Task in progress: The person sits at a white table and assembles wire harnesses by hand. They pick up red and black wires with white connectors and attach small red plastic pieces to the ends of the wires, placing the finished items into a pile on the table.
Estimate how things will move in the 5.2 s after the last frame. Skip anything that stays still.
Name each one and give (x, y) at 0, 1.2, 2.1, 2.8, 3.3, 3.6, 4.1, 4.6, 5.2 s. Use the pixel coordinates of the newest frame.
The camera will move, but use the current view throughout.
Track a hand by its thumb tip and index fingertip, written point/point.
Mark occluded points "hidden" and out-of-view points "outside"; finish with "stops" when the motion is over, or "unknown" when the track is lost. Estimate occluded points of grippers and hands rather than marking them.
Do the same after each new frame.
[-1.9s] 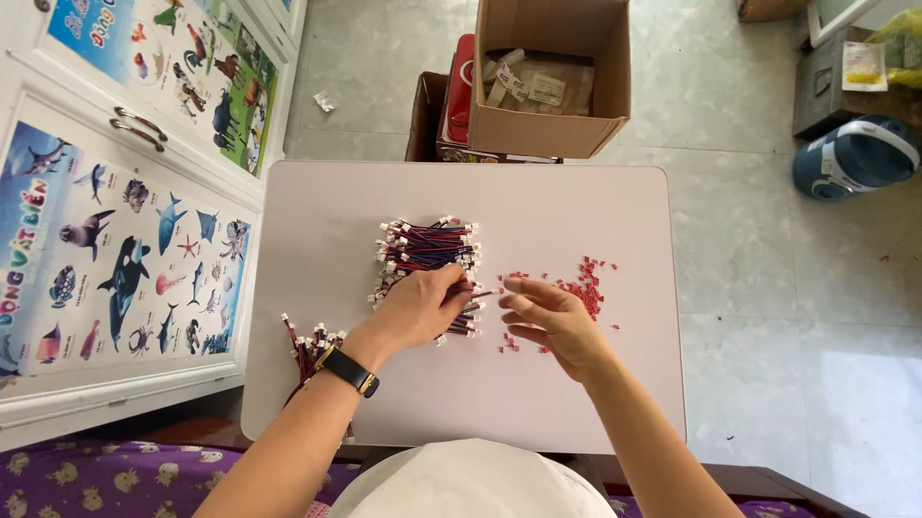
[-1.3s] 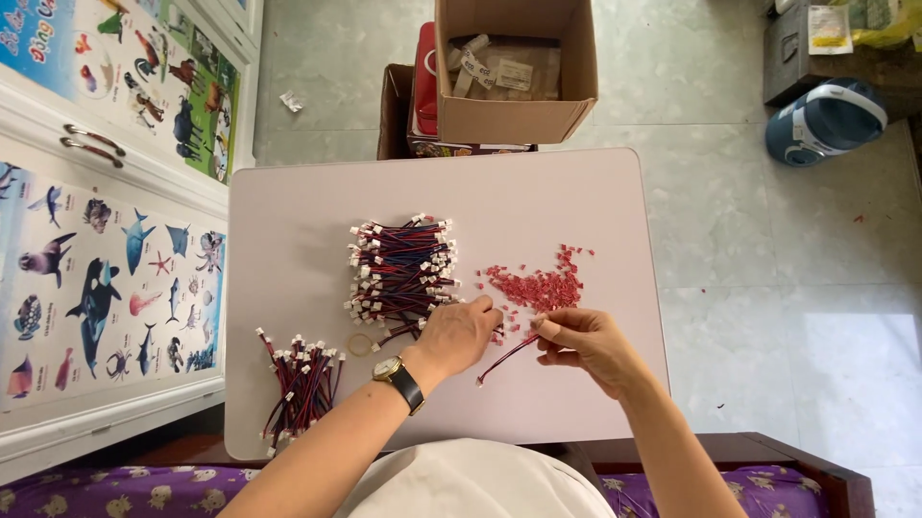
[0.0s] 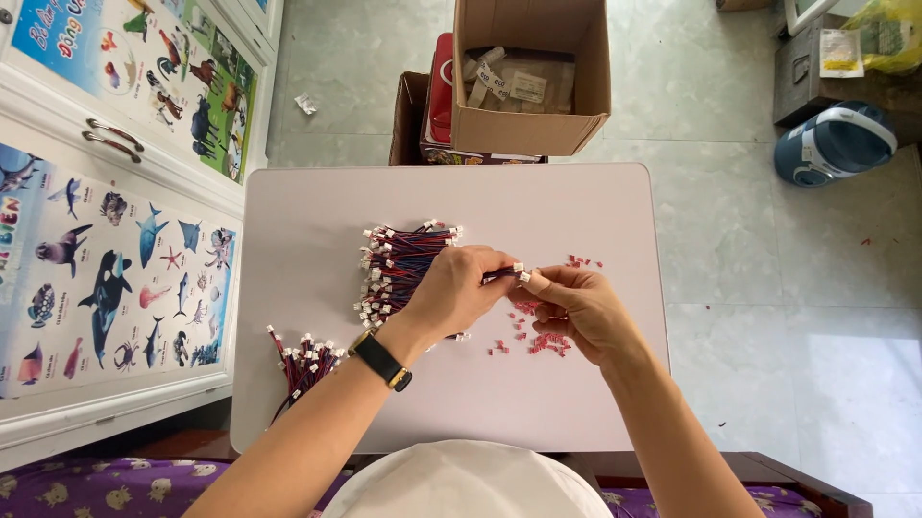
bunch of red and black wires with white connectors: (500, 272) (470, 240) (496, 348) (478, 265) (476, 261) (478, 268) (471, 271) (471, 262) (422, 260)
red and black wire with white connectors: (521, 276) (498, 260) hidden hidden hidden hidden hidden hidden hidden
red and black wire with white connectors: hidden hidden (471, 294) (499, 284) (502, 267) (499, 276) (492, 277) (500, 281) hidden
left hand: (512, 279)/(521, 277) (500, 274)/(502, 263) (487, 352)/(487, 344) (504, 267)/(512, 263) (501, 271)/(508, 261) (490, 277)/(505, 269) (493, 279)/(508, 272) (493, 283)/(494, 286) (435, 263)/(439, 264)
right hand: (533, 278)/(528, 279) (503, 261)/(499, 267) (492, 288)/(489, 283) (519, 276)/(507, 277) (521, 264)/(524, 244) (514, 272)/(509, 274) (515, 267)/(508, 276) (511, 276)/(506, 282) (467, 328)/(467, 318)

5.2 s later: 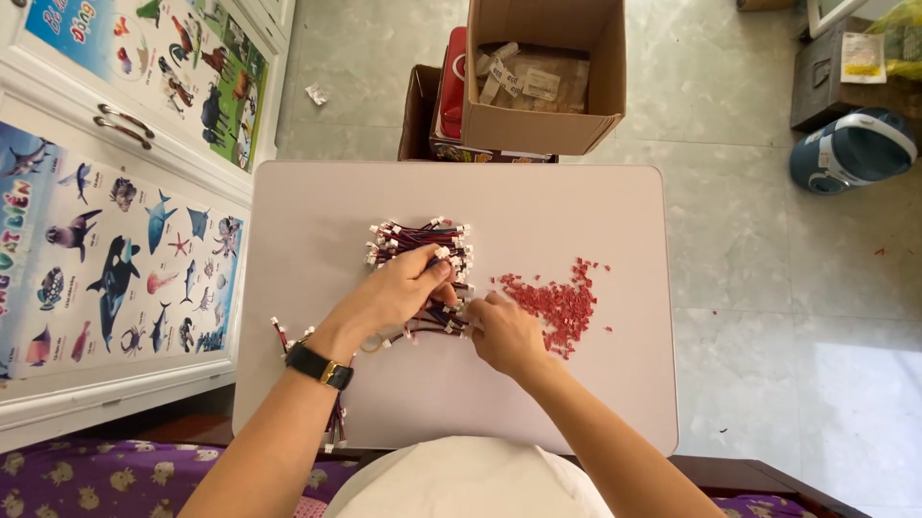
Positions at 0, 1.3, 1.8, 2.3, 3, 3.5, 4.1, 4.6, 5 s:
bunch of red and black wires with white connectors: (435, 262) (502, 283) (494, 270) (496, 274) (508, 280) (493, 263) (494, 274) (489, 263) (431, 248)
red and black wire with white connectors: (454, 318) (495, 314) (485, 314) (484, 325) (493, 329) (492, 301) (514, 277) (515, 281) hidden
left hand: (449, 266)/(451, 267) (489, 284)/(488, 283) (505, 280)/(504, 287) (510, 280)/(509, 288) (515, 288)/(514, 285) (528, 274)/(525, 273) (502, 281)/(521, 269) (519, 286)/(521, 276) (447, 254)/(450, 266)
right hand: (475, 331)/(475, 320) (530, 291)/(526, 288) (515, 284)/(510, 289) (521, 290)/(515, 290) (528, 286)/(518, 291) (535, 278)/(529, 268) (523, 277)/(521, 276) (518, 283)/(516, 281) (486, 291)/(481, 285)

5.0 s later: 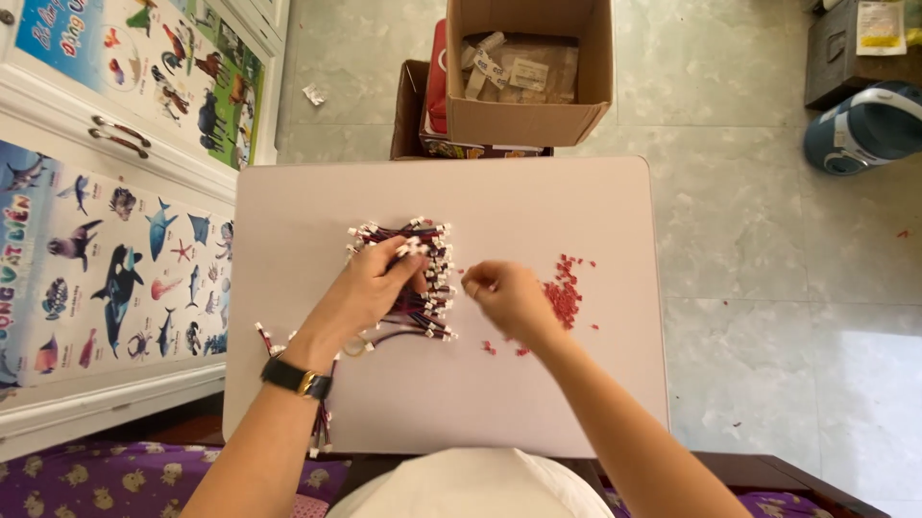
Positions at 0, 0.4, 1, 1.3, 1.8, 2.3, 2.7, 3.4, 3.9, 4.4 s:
bunch of red and black wires with white connectors: (403, 255) (456, 255) (462, 263) (473, 264) (444, 274) (451, 288) (446, 283) (442, 266) (379, 229) (529, 264)
red and black wire with white connectors: hidden (450, 294) (460, 298) (468, 295) (470, 287) (475, 294) (473, 285) (472, 281) hidden hidden
red and black wire with white connectors: hidden hidden hidden hidden hidden hidden hidden hidden (438, 316) (466, 326)
left hand: (418, 260)/(424, 272) (457, 267)/(452, 262) (455, 273)/(451, 270) (464, 272)/(455, 270) (474, 283)/(475, 278) (468, 300)/(480, 286) (473, 290)/(478, 282) (481, 296)/(477, 293) (402, 221)/(416, 240) (520, 273)/(514, 269)
right hand: (464, 295)/(461, 288) (465, 307)/(465, 300) (488, 304)/(486, 295) (491, 291)/(488, 288) (486, 282)/(477, 282) (488, 288)/(481, 297) (487, 282)/(480, 290) (479, 283)/(473, 292) (467, 318)/(465, 316) (481, 338)/(481, 328)

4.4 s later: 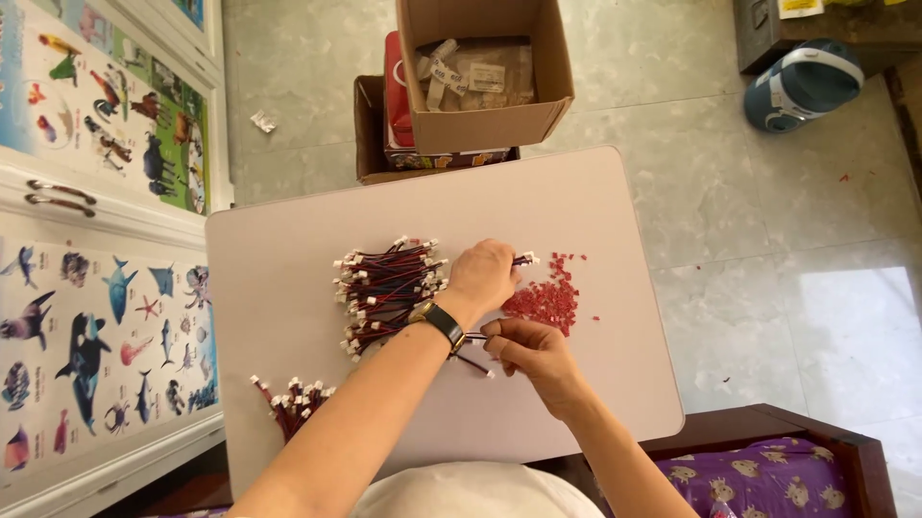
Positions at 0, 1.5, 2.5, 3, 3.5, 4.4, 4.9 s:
bunch of red and black wires with white connectors: (519, 260) (458, 306) (430, 271) (489, 275) (489, 285) (462, 297) (451, 270)
red and black wire with white connectors: (473, 337) (479, 313) hidden hidden hidden hidden hidden
red and black wire with white connectors: (468, 361) (468, 361) (458, 356) (470, 361) (484, 318) (491, 301) hidden
left hand: (512, 272)/(505, 268) (468, 312)/(482, 300) (441, 277)/(450, 266) (468, 281)/(474, 277) (492, 296)/(493, 300) (492, 304)/(496, 295) (461, 283)/(452, 284)
right hand: (490, 346)/(487, 335) (489, 300)/(485, 306) (482, 379)/(491, 373) (489, 377)/(492, 366) (505, 299)/(501, 298) (501, 307)/(504, 291) (509, 341)/(502, 335)

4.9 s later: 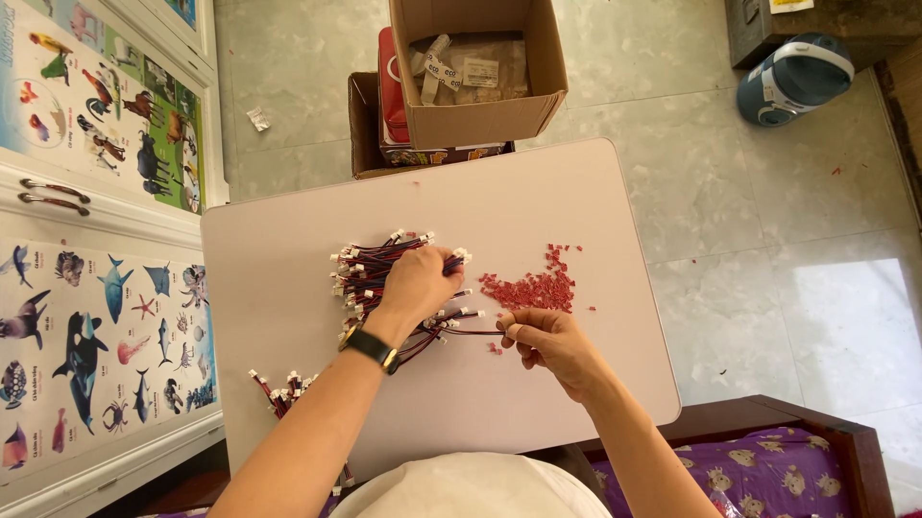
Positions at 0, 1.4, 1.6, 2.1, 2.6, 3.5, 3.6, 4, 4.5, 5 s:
bunch of red and black wires with white connectors: (452, 263) (469, 290) (463, 292) (448, 289) (447, 294) (431, 291) (434, 286) (495, 270) (497, 274) (473, 290)
red and black wire with white connectors: (474, 332) (496, 295) (494, 293) (484, 288) (468, 294) hidden hidden hidden hidden hidden
red and black wire with white connectors: hidden hidden hidden hidden hidden (408, 375) (406, 371) (454, 359) (487, 314) (497, 314)
left hand: (462, 275)/(453, 277) (489, 305)/(500, 289) (488, 302)/(497, 290) (485, 304)/(490, 299) (480, 316)/(466, 324) (471, 305)/(454, 328) (472, 295)/(461, 321) (480, 275)/(485, 265) (505, 290)/(490, 291) (514, 306)/(511, 299)
right hand: (510, 333)/(502, 327) (505, 296)/(514, 265) (502, 296)/(505, 281) (498, 292)/(490, 297) (471, 295)/(468, 301) (450, 360)/(452, 344) (446, 362)/(448, 350) (485, 371)/(491, 362) (519, 306)/(510, 307) (518, 301)/(512, 301)

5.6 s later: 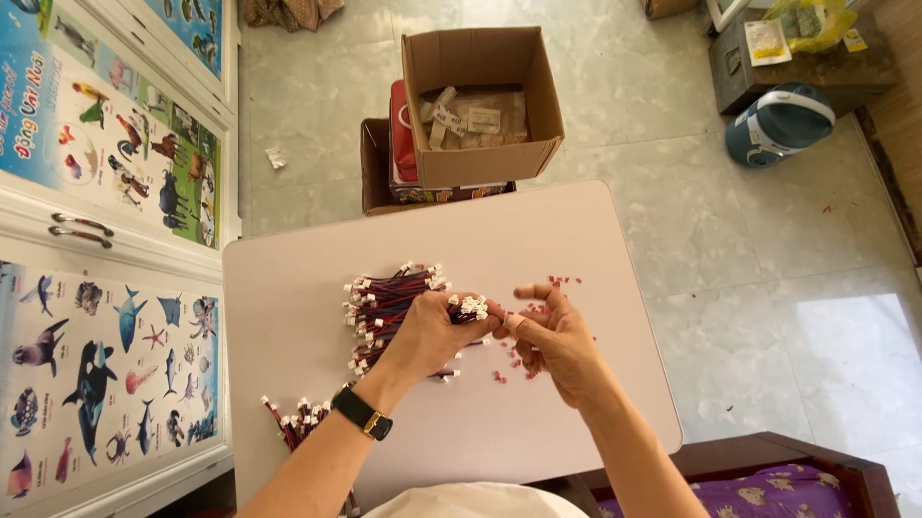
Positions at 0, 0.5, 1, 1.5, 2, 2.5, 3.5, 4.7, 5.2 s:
bunch of red and black wires with white connectors: (464, 309) (456, 311) (447, 313) (451, 313) (478, 292) (488, 301) (472, 312) (466, 312) (423, 297)
red and black wire with white connectors: (498, 324) (479, 337) (480, 337) (477, 318) hidden hidden hidden hidden hidden
red and black wire with white connectors: hidden hidden hidden hidden (462, 361) (477, 354) (503, 322) (498, 330) hidden
left hand: (502, 326)/(501, 321) (496, 325)/(494, 314) (492, 334)/(488, 321) (474, 326)/(466, 328) (478, 307)/(475, 296) (485, 310)/(477, 305) (507, 325)/(501, 322) (496, 341)/(488, 342) (454, 310)/(461, 314)
right hand: (511, 320)/(520, 294) (499, 312)/(491, 321) (495, 321)/(488, 329) (493, 321)/(487, 323) (490, 374)/(492, 369) (514, 339)/(507, 338) (517, 328)/(505, 319) (510, 327)/(505, 335) (488, 342)/(483, 336)

